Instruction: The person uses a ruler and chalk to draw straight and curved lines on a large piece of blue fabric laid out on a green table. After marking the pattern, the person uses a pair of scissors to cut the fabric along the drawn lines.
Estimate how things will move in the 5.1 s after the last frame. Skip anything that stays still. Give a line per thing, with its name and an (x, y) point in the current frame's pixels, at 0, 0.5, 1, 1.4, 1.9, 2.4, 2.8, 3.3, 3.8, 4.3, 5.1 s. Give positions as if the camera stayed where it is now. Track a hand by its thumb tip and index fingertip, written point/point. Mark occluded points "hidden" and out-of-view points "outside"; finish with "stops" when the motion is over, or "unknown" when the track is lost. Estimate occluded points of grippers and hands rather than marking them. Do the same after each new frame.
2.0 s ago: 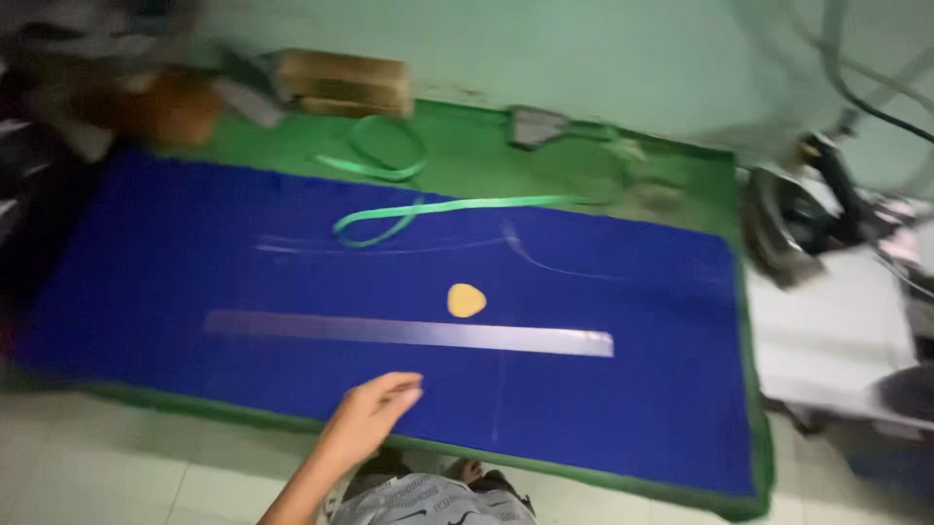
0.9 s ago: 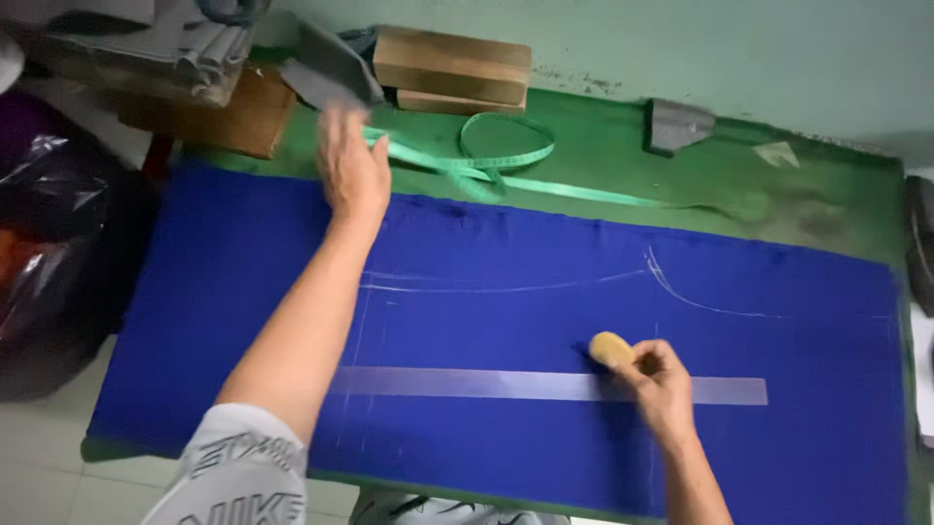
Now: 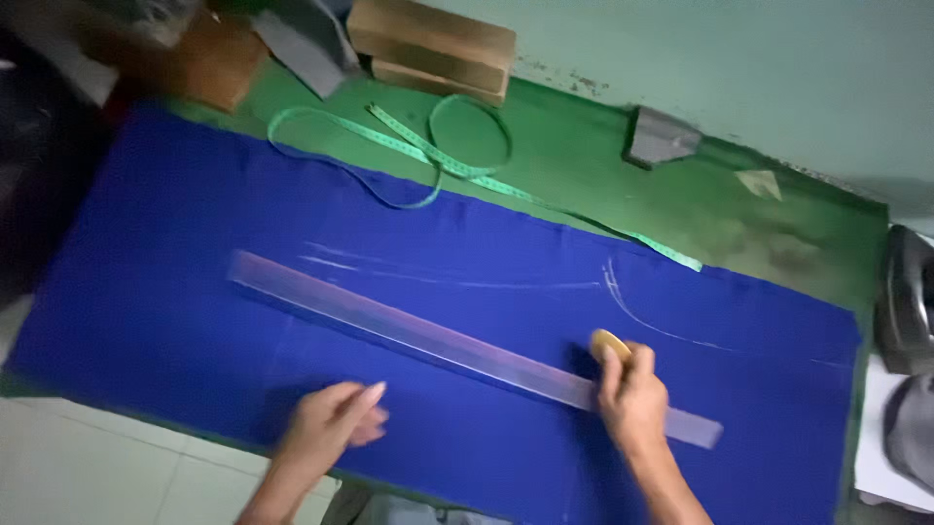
clear plastic ruler: (474, 354) (391, 334) (393, 318) (361, 315) (381, 311) (338, 302) (322, 295) (302, 285) (312, 317) (399, 320) (370, 314)
yellow tailor's chalk: (610, 349) (652, 279) (635, 275) (603, 282) (528, 286) (457, 286) (383, 279) (330, 269) (491, 255) (647, 269) (621, 268)
left hand: (380, 397)/(382, 418) (333, 331)/(319, 331) (329, 316)/(316, 317) (331, 311)/(308, 316) (331, 311)/(311, 315) (275, 298)/(255, 302) (258, 285)/(244, 293) (238, 269)/(228, 275) (247, 300)/(235, 305) (339, 321)/(328, 326) (341, 315)/(321, 315)
right hand: (609, 362)/(623, 355) (647, 295)/(637, 284) (630, 290)/(626, 289) (600, 301)/(597, 300) (543, 305)/(541, 298) (485, 306)/(482, 300) (421, 299)/(420, 297) (375, 293)/(375, 288) (510, 279)/(511, 272) (650, 291)/(650, 286) (620, 290)/(613, 285)

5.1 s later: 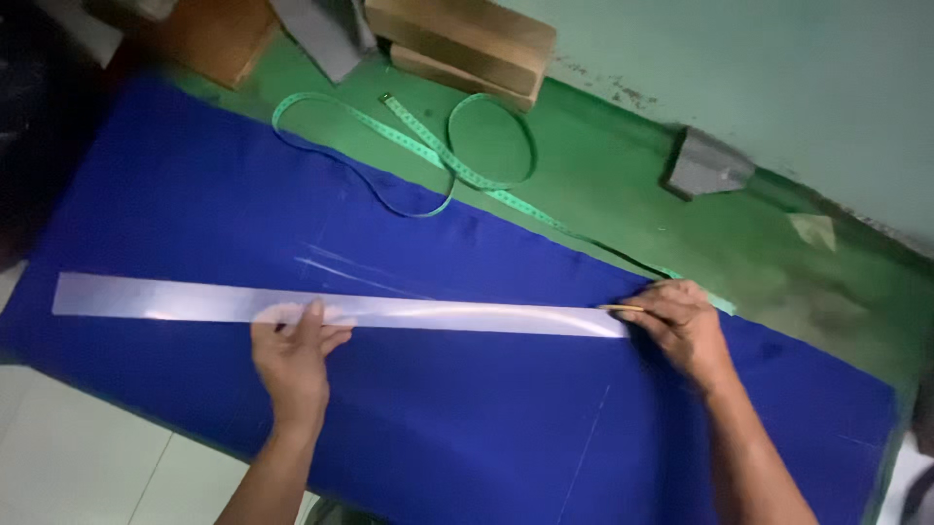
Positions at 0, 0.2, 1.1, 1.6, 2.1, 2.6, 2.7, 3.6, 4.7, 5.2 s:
clear plastic ruler: (350, 311) (350, 310) (336, 287) (297, 271) (304, 261) (300, 333) (300, 342) (505, 433) outside outside
yellow tailor's chalk: (623, 308) (581, 308) (474, 297) (421, 291) (345, 256) (612, 299) (742, 329) outside outside outside
left hand: (314, 312)/(294, 309) (312, 311)/(294, 315) (275, 279)/(257, 281) (234, 254)/(218, 258) (248, 241)/(231, 241) (236, 300)/(241, 304) (225, 308)/(234, 314) (486, 346)/(488, 355) (719, 368)/(735, 329) (675, 496)/(695, 442)
right hand: (622, 321)/(615, 315) (584, 320)/(583, 310) (477, 309)/(475, 304) (423, 302)/(422, 296) (347, 269)/(347, 263) (604, 324)/(599, 305) (715, 363)/(712, 337) outside outside outside

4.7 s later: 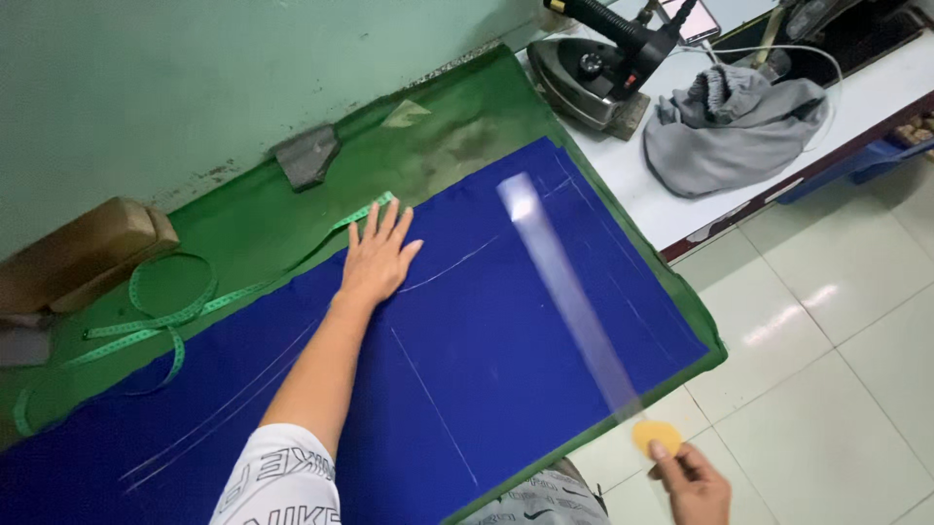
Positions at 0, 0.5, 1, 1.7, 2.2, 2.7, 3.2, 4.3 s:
clear plastic ruler: (581, 324) (526, 404) (519, 400) (519, 395) (512, 398) stops
yellow tailor's chalk: (657, 439) (612, 524) (608, 408) (614, 440) (606, 447) stops
left hand: (421, 249)/(411, 216) (480, 346)/(463, 301) (480, 346)/(460, 303) (482, 345)/(461, 302) (473, 341)/(459, 307) (468, 338)/(459, 317) stops
right hand: (656, 451)/(658, 461) (610, 500)/(614, 500) (612, 420)/(606, 418) (617, 451)/(611, 453) (608, 458)/(600, 458) stops

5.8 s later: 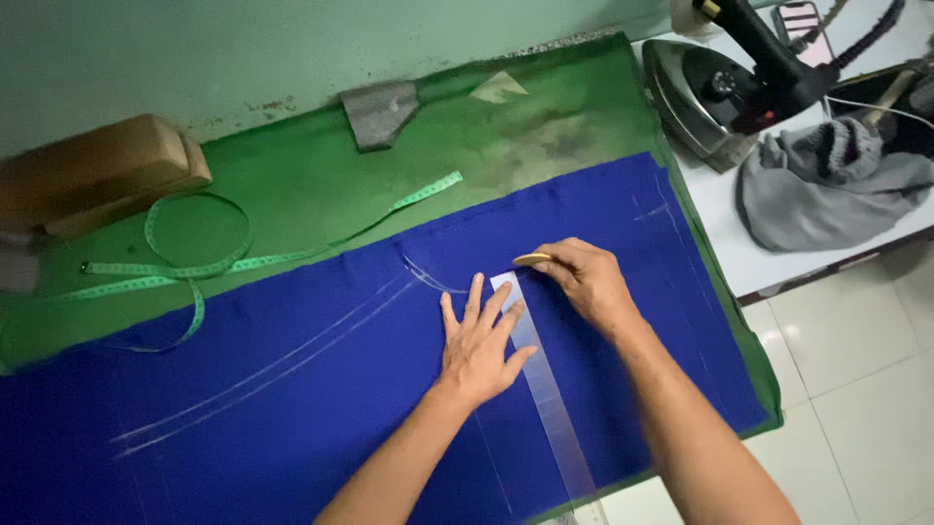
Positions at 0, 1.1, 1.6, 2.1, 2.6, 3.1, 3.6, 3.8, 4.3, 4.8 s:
clear plastic ruler: (552, 408) (555, 420) (576, 386) (595, 357) (426, 361) (434, 336) (397, 342) (406, 335) (392, 340) (364, 345)
yellow tailor's chalk: (531, 260) hidden hidden (666, 503) (669, 261) (642, 209) (602, 233) (583, 236) (543, 254) (506, 274)
left hand: (534, 356)/(522, 311) (537, 354)/(524, 310) (442, 355)/(409, 303) (419, 340)/(417, 347) (396, 373)/(381, 372) (407, 360)/(385, 370) (406, 343)/(379, 352) (402, 343)/(376, 355) (377, 353)/(356, 365) (346, 356)/(325, 370)

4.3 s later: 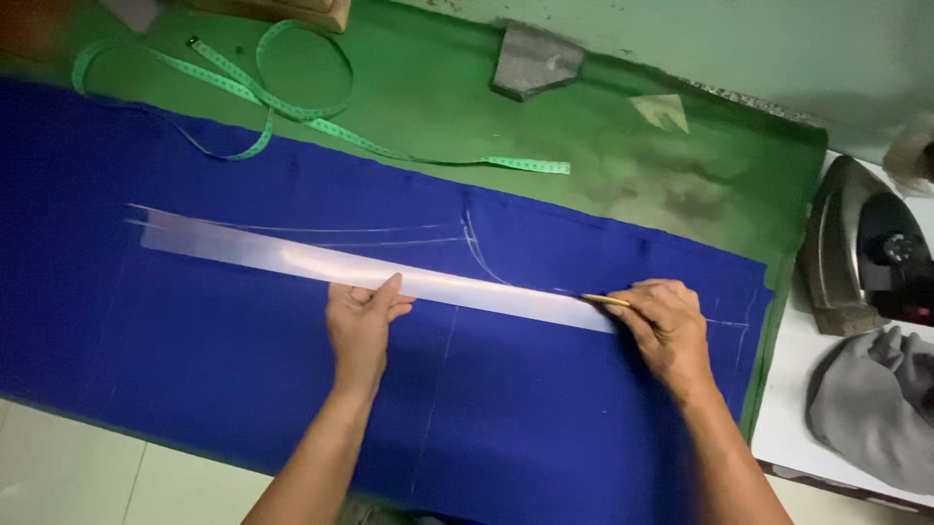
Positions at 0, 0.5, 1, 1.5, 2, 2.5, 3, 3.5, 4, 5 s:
clear plastic ruler: (416, 283) (390, 271) (381, 250) (398, 218) (415, 190) (410, 206) (355, 329) (332, 339) (320, 320) (593, 396)
yellow tailor's chalk: (606, 300) (558, 295) (514, 281) (504, 272) (486, 250) (433, 200) (807, 317) (817, 384) (754, 452) outside
left hand: (396, 285)/(371, 284) (368, 270)/(342, 270) (366, 249)/(346, 244) (381, 209)/(361, 202) (405, 178)/(389, 170) (395, 188)/(385, 168) (314, 284)/(314, 291) (284, 308)/(284, 310) (282, 302)/(283, 300) (588, 443)/(573, 438)
right hand: (611, 311)/(609, 307) (564, 305)/(560, 302) (519, 292)/(517, 287) (509, 285)/(507, 277) (487, 265)/(490, 258) (431, 209)/(435, 205) (805, 324)/(811, 320) (810, 391)/(814, 385) (744, 474)/(735, 444) outside

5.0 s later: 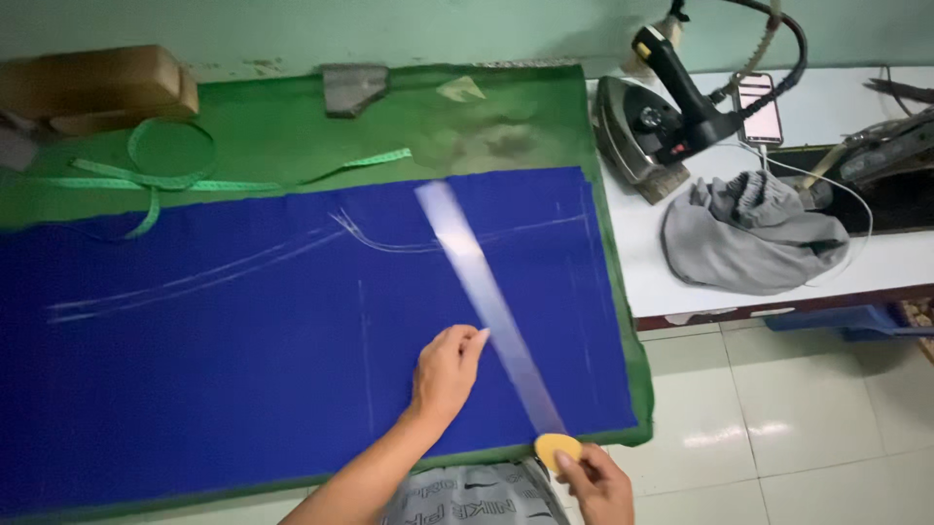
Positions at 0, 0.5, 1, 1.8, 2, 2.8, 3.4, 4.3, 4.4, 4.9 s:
clear plastic ruler: (496, 321) (614, 338) (579, 321) (592, 325) (591, 318) (588, 321) (567, 326) (587, 330) (590, 330) (591, 321)
yellow tailor's chalk: (559, 452) (653, 475) (624, 457) (620, 329) (615, 340) (629, 368) (609, 325) (658, 420) (636, 368) (611, 311)
left hand: (484, 341)/(478, 348) (592, 378)/(575, 328) (579, 338)/(562, 292) (595, 330)/(583, 261) (596, 329)/(582, 260) (596, 333)/(581, 262) (570, 337)/(549, 260) (594, 338)/(577, 264) (594, 337)/(579, 263) (596, 330)/(581, 260)
right hand: (561, 461)/(564, 468) (657, 485)/(652, 487) (628, 466)/(626, 468) (619, 342)/(620, 348) (613, 355)/(616, 365) (626, 377)/(654, 388) (609, 332)/(608, 341) (656, 418)/(658, 433) (631, 381)/(633, 394) (604, 318)/(621, 336)

